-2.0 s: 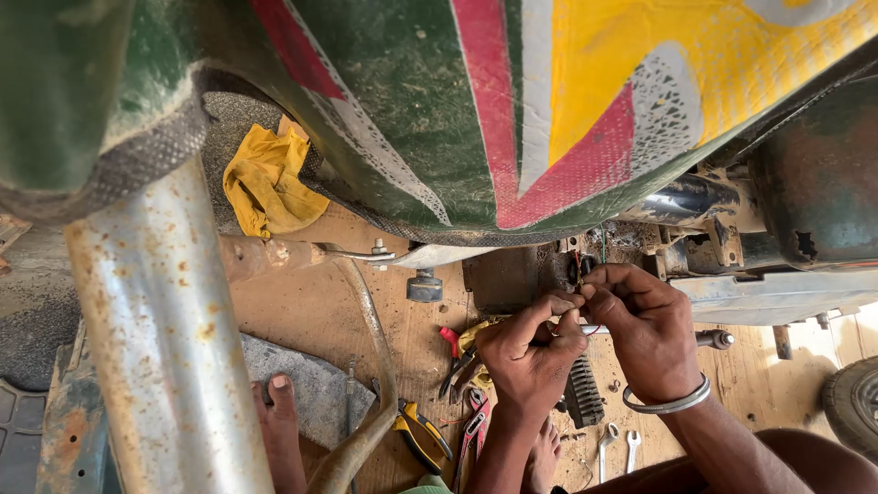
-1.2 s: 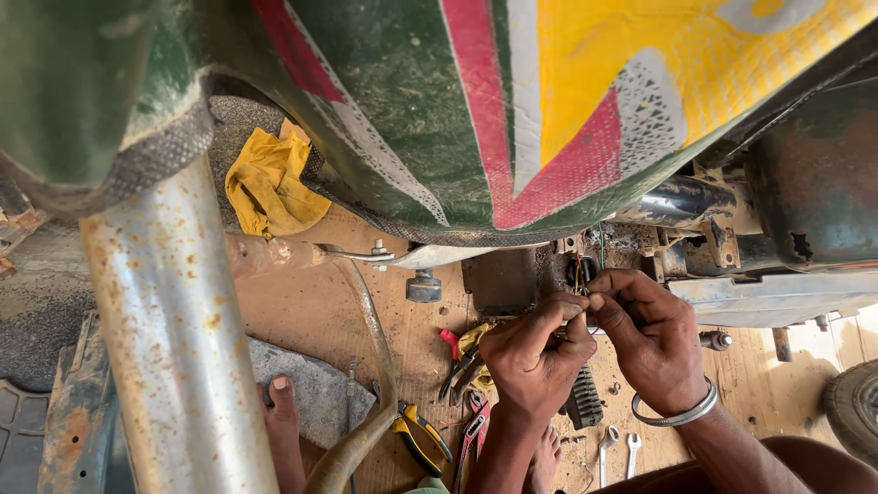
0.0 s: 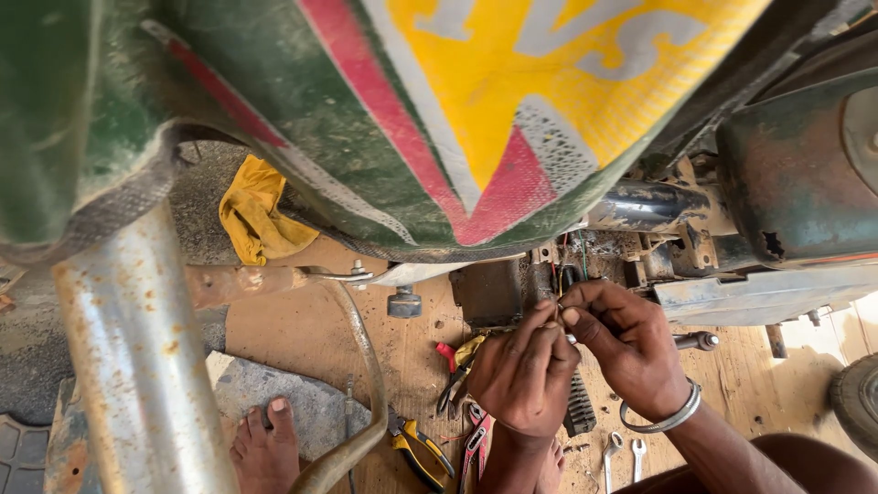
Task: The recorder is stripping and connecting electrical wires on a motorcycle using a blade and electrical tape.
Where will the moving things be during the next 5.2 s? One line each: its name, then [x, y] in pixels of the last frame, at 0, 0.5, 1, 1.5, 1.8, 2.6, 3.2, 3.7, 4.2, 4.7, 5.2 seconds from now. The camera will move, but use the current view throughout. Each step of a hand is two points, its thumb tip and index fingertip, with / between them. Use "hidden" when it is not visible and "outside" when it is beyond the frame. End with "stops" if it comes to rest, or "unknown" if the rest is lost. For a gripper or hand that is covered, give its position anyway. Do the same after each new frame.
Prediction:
bunch of thin coloured electrical wires: [560, 294] [548, 295] [525, 295] [518, 296] [521, 298] [530, 300] [536, 299] [540, 299] [548, 295] [548, 289] [558, 298]
left hand: [553, 320]/[550, 319] [538, 313]/[528, 309] [517, 311]/[508, 310] [505, 314]/[508, 315] [509, 316]/[514, 316] [519, 319]/[528, 320] [530, 316]/[535, 322] [535, 315]/[536, 325] [552, 323]/[538, 302] [541, 317]/[538, 300] [536, 313]/[534, 298]
right hand: [569, 316]/[566, 312] [563, 310]/[559, 309] [535, 309]/[536, 305] [535, 313]/[536, 310] [533, 314]/[533, 314] [541, 318]/[538, 319] [550, 315]/[544, 309] [561, 309]/[556, 301] [562, 304]/[553, 302] [562, 301]/[552, 299] [574, 309]/[568, 307]

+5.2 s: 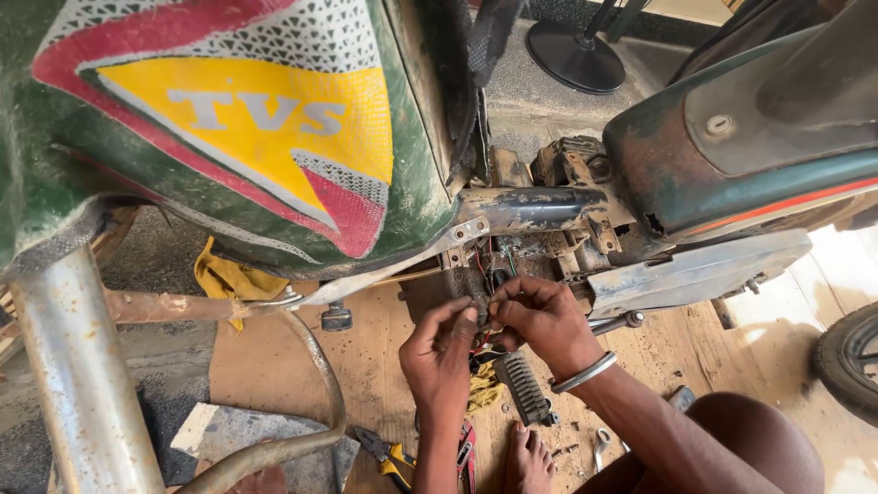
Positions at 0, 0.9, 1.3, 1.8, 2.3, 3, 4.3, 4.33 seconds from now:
bunch of thin coloured electrical wires: [486, 301] [498, 298] [502, 296] [505, 295] [494, 290] [498, 300] [492, 294] [493, 294]
left hand: [469, 316]/[467, 304] [490, 306]/[492, 306] [492, 305]/[495, 304] [494, 308]/[489, 304] [490, 320]/[490, 303] [478, 322]/[485, 306] [484, 304]/[481, 297] [484, 305]/[482, 297]
right hand: [500, 308]/[495, 307] [514, 317]/[515, 305] [511, 316]/[514, 305] [516, 318]/[521, 304] [512, 317]/[508, 293] [512, 302]/[513, 314] [504, 307]/[513, 302] [503, 306]/[513, 300]

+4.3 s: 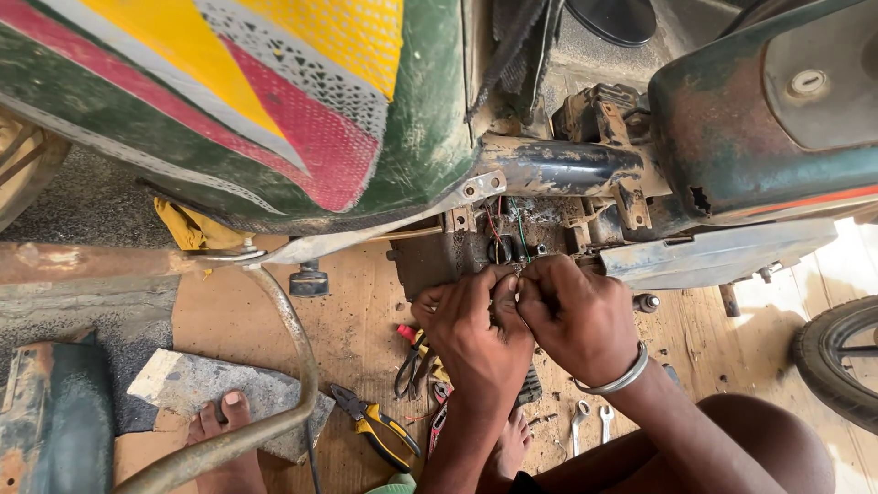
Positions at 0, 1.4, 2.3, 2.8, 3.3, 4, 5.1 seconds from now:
bunch of thin coloured electrical wires: [516, 270] [512, 267] [511, 265] [507, 266] [491, 267] [482, 265] [470, 267]
left hand: [505, 282]/[503, 272] [482, 290]/[497, 272] [497, 270]/[498, 261] [501, 266]/[494, 259] [476, 264]/[480, 265] [473, 264]/[472, 263] [447, 268]/[449, 267]
right hand: [525, 285]/[537, 278] [532, 257]/[533, 253] [521, 279]/[519, 268] [520, 279]/[514, 266] [498, 280]/[495, 262] [493, 276]/[491, 269] [492, 270]/[481, 245]

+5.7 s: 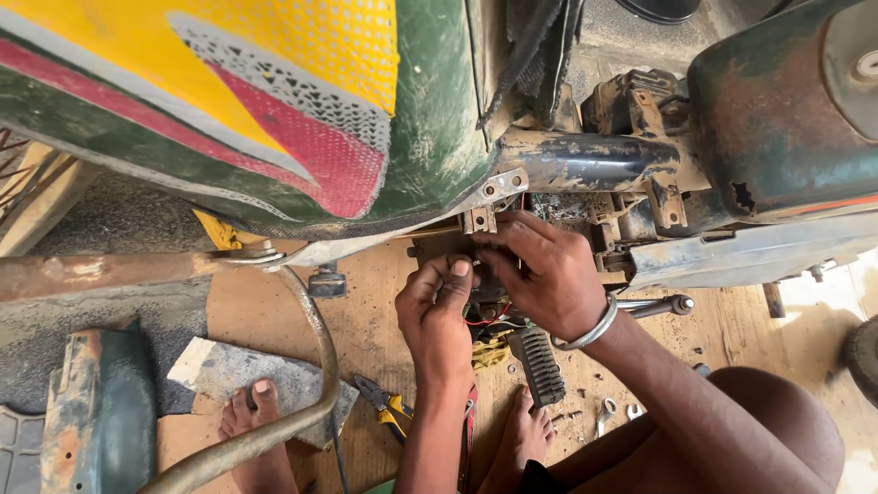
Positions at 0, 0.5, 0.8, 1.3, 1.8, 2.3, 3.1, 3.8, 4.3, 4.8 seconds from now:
bunch of thin coloured electrical wires: [480, 272] [486, 278] [494, 276] [494, 274] [489, 275] [495, 278] [496, 275] [491, 273] [493, 273] [498, 268]
left hand: [463, 264]/[470, 269] [456, 270]/[455, 266] [454, 258]/[452, 256] [457, 253]/[453, 245] [457, 254]/[461, 245] [468, 256]/[470, 250] [476, 248]/[483, 247] [476, 243]/[481, 243] [477, 242]/[481, 244] [484, 241]/[480, 241]
right hand: [487, 257]/[481, 235] [502, 259]/[477, 238] [506, 260]/[484, 246] [498, 266]/[478, 250] [496, 264]/[482, 246] [501, 263]/[492, 246] [507, 261]/[500, 242] [504, 265]/[498, 243] [505, 260]/[500, 242] [507, 258]/[503, 241]

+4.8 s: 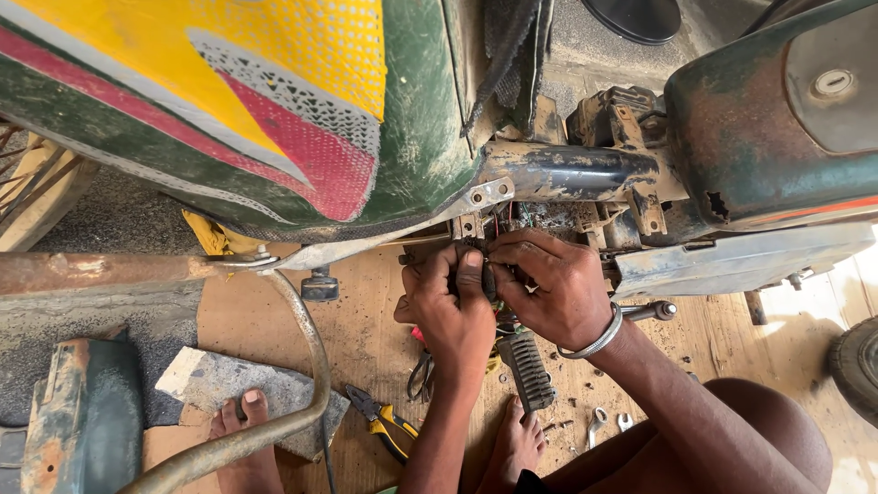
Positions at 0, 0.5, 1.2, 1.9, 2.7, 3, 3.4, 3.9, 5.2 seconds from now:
right hand: [498, 270]/[495, 254] [495, 268]/[491, 254] [496, 269]/[493, 256] [505, 272]/[490, 256] [506, 269]/[496, 257] [505, 267]/[496, 255] [497, 267]/[498, 253] [506, 262]/[503, 252] [520, 261]/[495, 252]

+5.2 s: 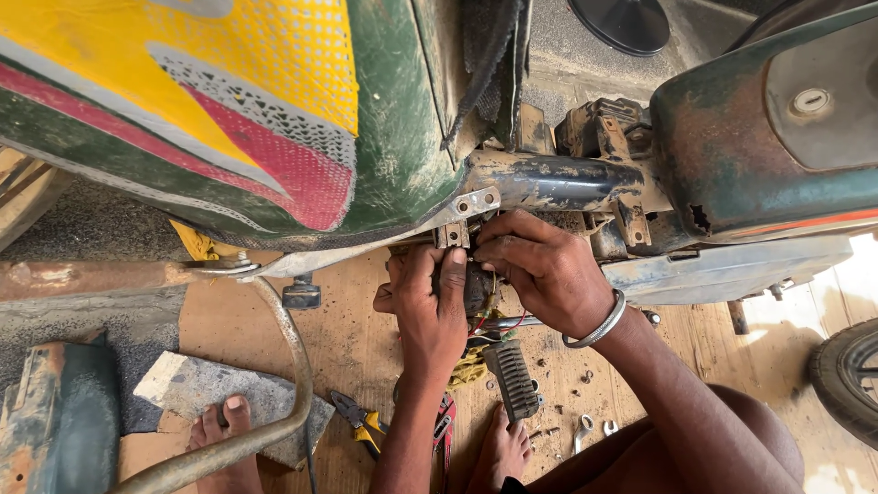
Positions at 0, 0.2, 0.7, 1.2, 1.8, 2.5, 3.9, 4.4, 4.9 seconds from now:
bunch of thin coloured electrical wires: [490, 291] [490, 292] [485, 291] [487, 291] [479, 288] [478, 292] hidden hidden [434, 223]
right hand: [506, 265]/[480, 256] [510, 267]/[481, 257] [505, 267]/[474, 253] [505, 266]/[482, 254] [485, 263]/[479, 250] [484, 273]/[482, 249] unknown

